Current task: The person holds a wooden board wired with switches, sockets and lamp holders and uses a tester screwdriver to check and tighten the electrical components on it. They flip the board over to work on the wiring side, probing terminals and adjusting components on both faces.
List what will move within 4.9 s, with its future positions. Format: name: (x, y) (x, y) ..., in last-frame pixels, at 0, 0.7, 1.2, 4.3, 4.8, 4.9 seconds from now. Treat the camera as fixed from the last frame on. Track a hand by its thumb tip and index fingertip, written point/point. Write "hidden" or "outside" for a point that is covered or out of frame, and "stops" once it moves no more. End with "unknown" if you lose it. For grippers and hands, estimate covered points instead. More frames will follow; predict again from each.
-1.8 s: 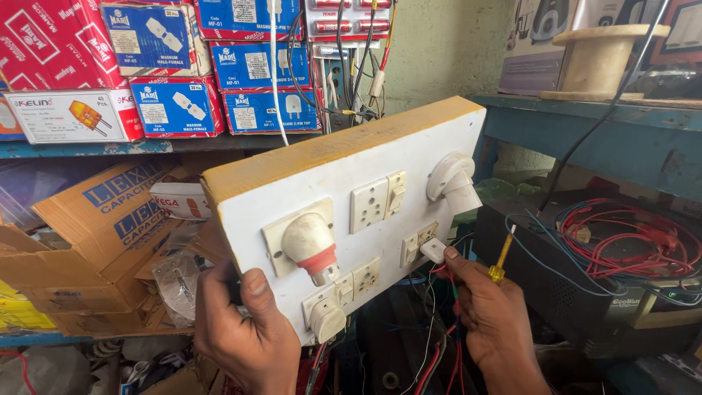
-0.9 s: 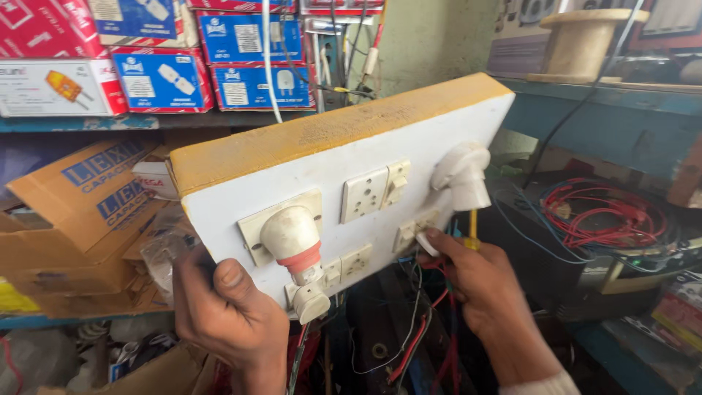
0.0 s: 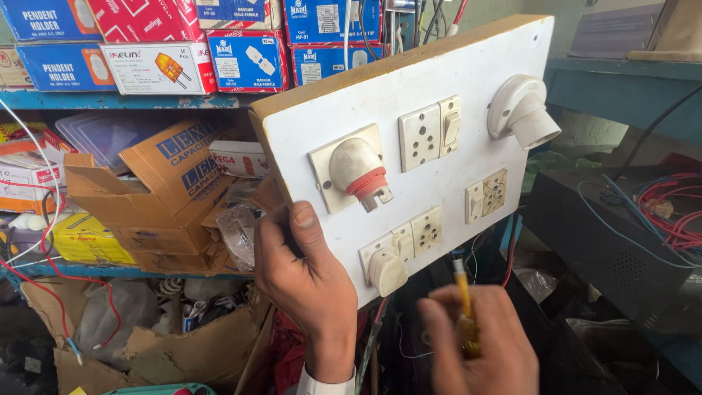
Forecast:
wooden switchboard with white face: (408, 159) (424, 163) (386, 162) hidden hidden hidden
yellow tester screwdriver: (466, 313) (452, 294) (614, 364) (539, 318) stops
round white plug with green cable: (386, 272) (394, 281) (505, 328) (492, 270) (498, 270) (499, 268)
left hand: (302, 204)/(303, 210) (337, 211)/(314, 212) (304, 205)/(284, 208) unknown
right hand: (429, 314)/(445, 303) (384, 296)/(413, 286) (498, 332)/(524, 323) (479, 284)/(520, 267) stops

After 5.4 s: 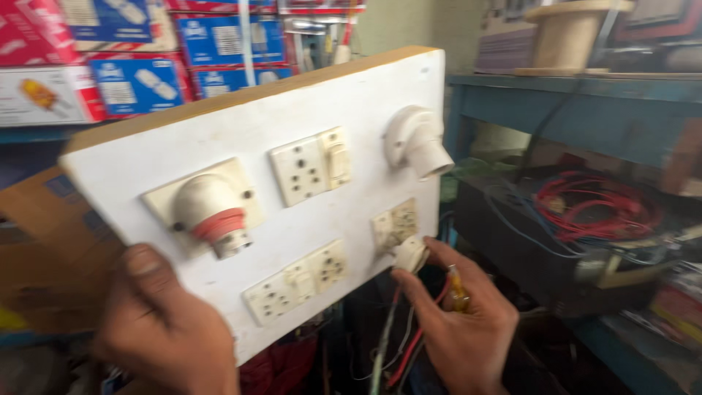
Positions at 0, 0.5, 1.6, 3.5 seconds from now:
wooden switchboard with white face: (285, 203) (280, 203) (255, 202) (274, 212)
yellow tester screwdriver: (456, 290) (464, 270) (453, 201) (440, 222)
round white plug with green cable: (410, 255) (418, 240) (390, 225) (380, 247)
right hand: (402, 272)/(430, 240) (409, 257)/(433, 225) (396, 229)/(434, 176) (392, 251)/(395, 220)

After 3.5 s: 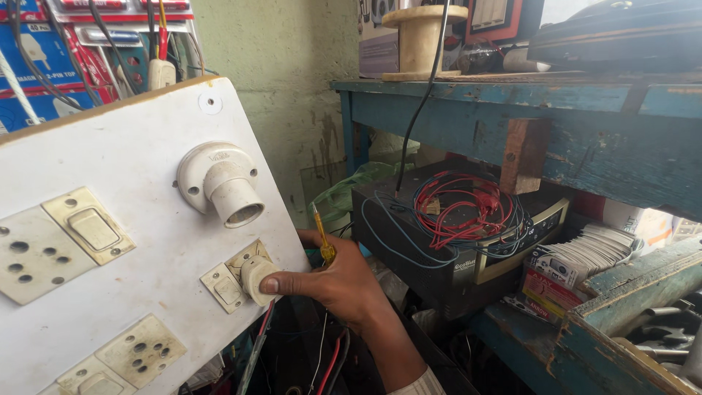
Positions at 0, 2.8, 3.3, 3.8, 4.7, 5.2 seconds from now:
wooden switchboard with white face: (104, 269) (120, 264) (125, 257) (114, 258) (148, 260) (149, 260)
yellow tester screwdriver: (324, 239) (332, 239) (338, 240) (355, 235) stops
round white plug with green cable: (260, 280) (268, 278) (274, 277) (293, 274) (307, 258) (306, 260)
right hand: (267, 285)/(281, 243) (274, 283)/(291, 246) (280, 278)/(294, 247) (296, 277)/(311, 236) (309, 256)/(323, 238) (309, 258)/(323, 238)

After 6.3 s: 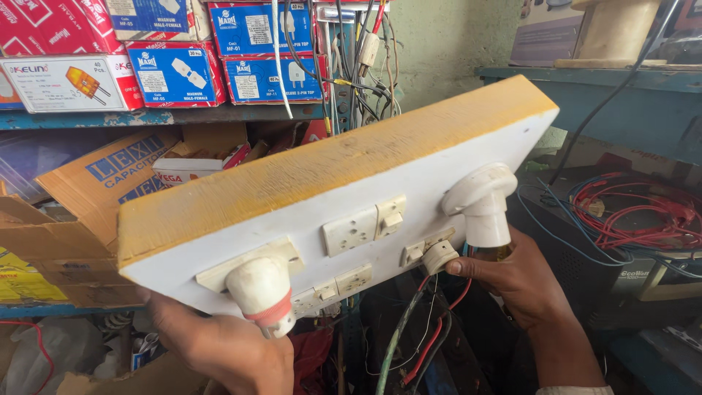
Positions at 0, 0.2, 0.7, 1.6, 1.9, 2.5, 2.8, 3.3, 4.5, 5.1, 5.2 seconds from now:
wooden switchboard with white face: (340, 214) (356, 234) (384, 305) (388, 297) (375, 281) (369, 280) (369, 273) (396, 277) stops
yellow tester screwdriver: (499, 251) hidden hidden (553, 208) (556, 204) (557, 206) (567, 205) (573, 218) (521, 242) stops
left hand: (155, 287)/(167, 236) (202, 308)/(176, 279) (161, 303)/(218, 312) (171, 297)/(234, 294) (197, 290)/(235, 285) (195, 278)/(208, 250) (225, 240)/(244, 246) (283, 247)/(295, 253) (303, 242)/(294, 236) (296, 244)/(288, 245) (294, 243)/(287, 244)
right hand: (451, 268)/(459, 231) (455, 273)/(465, 231) (501, 247)/(477, 245) (526, 215)/(509, 237) (537, 210)/(510, 221) (536, 215)/(508, 224) (548, 218)/(524, 224) (539, 223)/(524, 234) (493, 255)/(481, 249) (492, 258)/(481, 256) (490, 259)/(483, 258)

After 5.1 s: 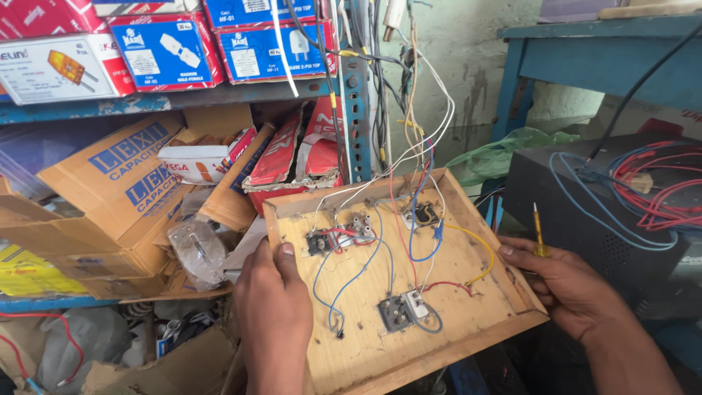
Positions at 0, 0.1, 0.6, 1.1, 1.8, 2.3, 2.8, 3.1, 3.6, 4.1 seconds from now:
wooden switchboard with white face: (395, 276) (395, 276) (387, 272) (379, 272) (367, 276) (365, 275) (364, 274) (363, 274) (358, 274) (357, 274)
yellow tester screwdriver: (540, 236) (539, 235) (529, 233) (499, 255) (467, 295) (454, 295) (452, 296) (454, 295) (452, 295) (441, 291)
right hand: (509, 252)/(496, 248) (506, 253)/(499, 250) (503, 250)/(513, 233) (497, 273)/(517, 250) (457, 299)/(457, 284) (444, 296)/(446, 286) (440, 290)/(444, 282) (444, 290)/(447, 281) (435, 301)/(444, 288) (427, 307)/(429, 291)

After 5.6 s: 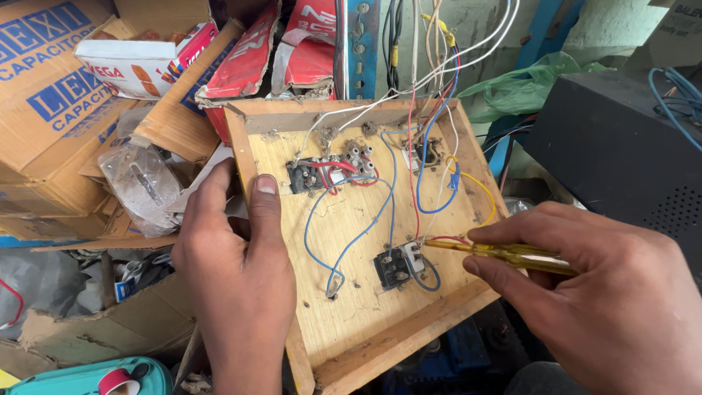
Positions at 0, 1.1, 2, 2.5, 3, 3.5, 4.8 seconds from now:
yellow tester screwdriver: (505, 253) (490, 266) (484, 267) (474, 260) (481, 256) (499, 271) (477, 271)
right hand: (476, 265)/(480, 237) (461, 274)/(469, 251) (469, 285)/(471, 248) (454, 277)/(453, 253) (448, 265)/(460, 254) (467, 270)/(477, 245) (449, 276)/(459, 252)

